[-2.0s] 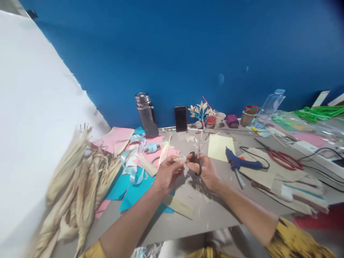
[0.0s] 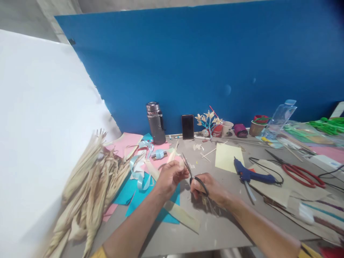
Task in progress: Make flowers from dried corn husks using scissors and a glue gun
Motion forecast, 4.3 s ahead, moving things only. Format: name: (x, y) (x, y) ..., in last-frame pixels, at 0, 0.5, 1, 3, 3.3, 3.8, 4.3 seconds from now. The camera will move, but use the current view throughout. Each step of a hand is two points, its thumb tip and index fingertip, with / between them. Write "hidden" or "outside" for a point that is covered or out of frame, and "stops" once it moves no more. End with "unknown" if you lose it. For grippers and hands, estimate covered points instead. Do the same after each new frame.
black-handled scissors: (192, 178) (192, 178) (201, 167) (199, 174) (201, 169) (202, 171) (205, 175)
small corn husk petal: (181, 164) (181, 165) (187, 169) (183, 165) (181, 162) (179, 156) (193, 147)
left hand: (185, 169)/(179, 171) (185, 170)/(179, 172) (186, 172)/(182, 171) (184, 167)/(180, 167) (180, 162)/(178, 167) (177, 153)/(175, 162) (193, 146)/(193, 158)
right hand: (191, 183)/(194, 195) (190, 183)/(196, 197) (195, 172)/(195, 180) (190, 178)/(201, 182) (202, 179)/(208, 175) (206, 183)/(212, 177) (209, 189)/(213, 182)

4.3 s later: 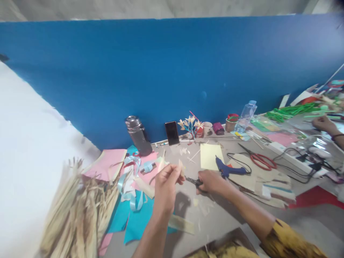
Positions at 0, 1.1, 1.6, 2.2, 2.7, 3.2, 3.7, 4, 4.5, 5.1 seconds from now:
black-handled scissors: (195, 182) (208, 188) stops
small corn husk petal: (181, 167) (196, 168) (200, 175) (204, 178) (208, 188) (208, 191) (208, 188) (212, 189) (213, 191) (217, 194)
left hand: (181, 167)/(183, 177) (196, 167)/(197, 176) (199, 172)/(196, 175) (201, 172)/(198, 179) (211, 190)/(205, 192) (215, 193)/(207, 197) (212, 187)/(210, 193) (211, 187)/(214, 197) (213, 189)/(213, 198) (213, 190)/(214, 203)
right hand: (200, 193)/(202, 184) (202, 179)/(200, 176) (201, 175)/(201, 180) (203, 179)/(206, 183) (207, 191)/(208, 194) (209, 196)/(211, 200) (212, 192)/(214, 196) (218, 193)/(221, 196) (220, 193)/(222, 197) (221, 196)/(222, 198)

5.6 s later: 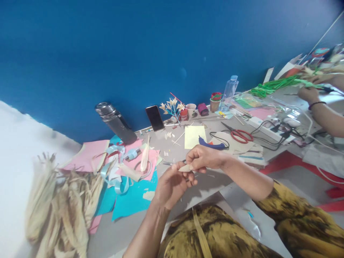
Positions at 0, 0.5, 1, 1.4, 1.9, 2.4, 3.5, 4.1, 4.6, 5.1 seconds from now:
black-handled scissors: (177, 164) (177, 164) (177, 164) (177, 164) (177, 164) (177, 164) (177, 164) (177, 164) (179, 169) (164, 172)
small corn husk petal: (185, 168) (187, 169) (188, 170) (186, 170) (184, 166) (184, 161) (158, 136) (144, 140) (138, 152) (152, 149)
left hand: (182, 165)/(185, 176) (185, 169)/(184, 177) (184, 168)/(183, 175) (186, 168)/(183, 174) (182, 165)/(182, 172) (179, 160)/(183, 166) (162, 138)/(158, 139) (150, 146)/(145, 148) (143, 156)/(140, 160) (157, 152)/(155, 158)
right hand: (190, 170)/(194, 171) (190, 170)/(193, 171) (190, 172)/(193, 173) (190, 170)/(191, 172) (189, 168)/(191, 169) (188, 164)/(191, 167) (217, 163)/(217, 166) (183, 187)/(181, 188) (189, 169)/(190, 170) (168, 177)/(173, 180)

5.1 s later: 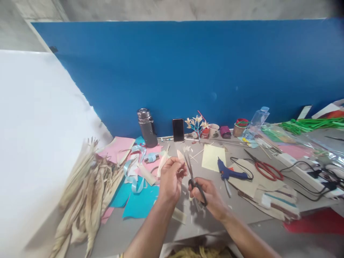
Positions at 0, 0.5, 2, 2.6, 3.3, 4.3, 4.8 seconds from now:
black-handled scissors: (193, 181) (192, 180) (192, 185) (205, 169) (206, 168) (200, 191) (198, 191)
small corn husk petal: (180, 156) (182, 157) (184, 160) (187, 164) (193, 178) (183, 173) (182, 176)
left hand: (184, 161)/(180, 165) (186, 161)/(182, 166) (187, 168)/(183, 170) (188, 170)/(186, 172) (190, 180)/(189, 178) (185, 179)/(183, 182) (183, 180)/(182, 184)
right hand: (191, 188)/(191, 193) (188, 188)/(193, 195) (190, 191)/(190, 202) (194, 177)/(194, 174) (195, 180)/(199, 174) (201, 202)/(202, 206) (197, 206)/(205, 209)

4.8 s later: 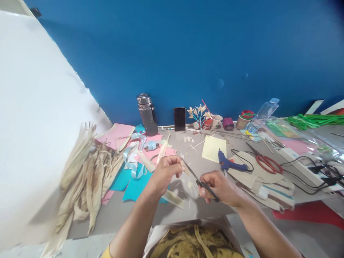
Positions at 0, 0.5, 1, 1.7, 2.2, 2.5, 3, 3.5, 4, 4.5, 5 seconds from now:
black-handled scissors: (198, 181) (197, 182) (198, 184) (197, 183) (198, 185) (197, 184) (198, 181) (196, 178) (192, 174) (193, 178) (211, 181)
small corn husk petal: (182, 165) (181, 167) (180, 169) (182, 167) (183, 167) (183, 167) (183, 160) (184, 157) (183, 161) (188, 167) (192, 162)
left hand: (183, 169)/(181, 172) (181, 172)/(179, 174) (181, 175)/(177, 177) (182, 171)/(180, 172) (183, 171)/(179, 173) (183, 171)/(179, 172) (182, 162)/(178, 165) (183, 157)/(179, 160) (181, 164)/(178, 163) (186, 168)/(183, 168) (193, 163)/(191, 165)
right hand: (195, 194)/(204, 197) (199, 193)/(204, 201) (196, 198)/(208, 201) (203, 194)/(202, 203) (201, 196)/(204, 204) (199, 194)/(204, 203) (192, 187)/(204, 191) (201, 184)/(203, 179) (194, 178)/(196, 172) (198, 185)/(197, 181) (198, 163)/(200, 159)

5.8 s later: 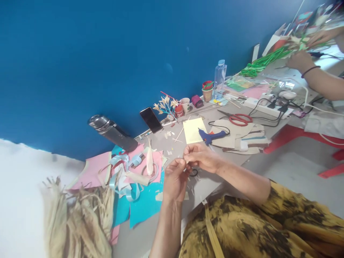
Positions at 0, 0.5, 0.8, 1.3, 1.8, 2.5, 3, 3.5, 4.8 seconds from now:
small corn husk petal: (186, 162) (186, 160) (185, 161) (187, 160) (185, 157) (178, 156) (176, 155) (158, 135) hidden
left hand: (186, 160)/(186, 167) (184, 159)/(185, 165) (183, 160)/(185, 167) (183, 161)/(185, 169) (181, 160)/(183, 166) (179, 161)/(178, 160) (179, 157)/(178, 159) (161, 136)/(159, 137) unknown
right hand: (184, 159)/(187, 157) (184, 159)/(187, 156) (183, 157)/(184, 155) (193, 149)/(186, 155) (191, 149)/(188, 153) (178, 159)/(182, 161) (179, 157)/(182, 160) (198, 184)/(199, 189) (199, 182)/(204, 188)

